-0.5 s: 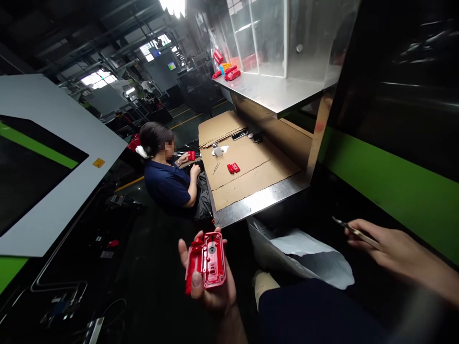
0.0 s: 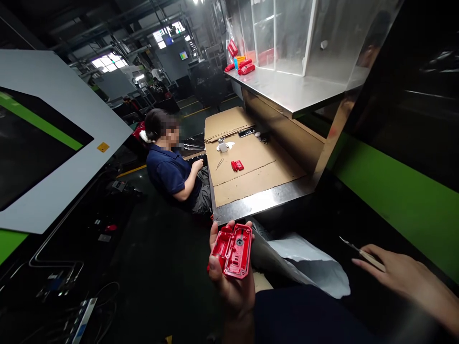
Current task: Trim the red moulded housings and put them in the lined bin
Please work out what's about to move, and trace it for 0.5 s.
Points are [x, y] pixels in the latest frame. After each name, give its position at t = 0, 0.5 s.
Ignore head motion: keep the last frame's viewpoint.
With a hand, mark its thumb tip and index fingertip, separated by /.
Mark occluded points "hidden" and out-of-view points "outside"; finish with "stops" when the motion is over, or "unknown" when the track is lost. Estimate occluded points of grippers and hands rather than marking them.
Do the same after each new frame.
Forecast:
red moulded housing: [232, 250] [244, 245]
small trimming tool: [363, 254] [346, 245]
left hand: [211, 254]/[217, 225] [230, 250]/[232, 218]
right hand: [359, 257]/[363, 262] [344, 247]/[344, 250]

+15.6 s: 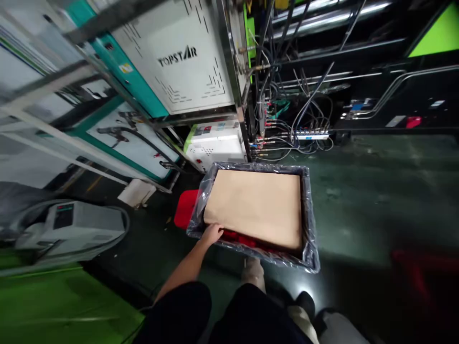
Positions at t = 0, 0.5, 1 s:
brown cardboard sheet: [255, 206] [253, 202] [249, 196]
left hand: [225, 231]/[224, 228] [235, 238]/[233, 236] [216, 224]/[217, 221]

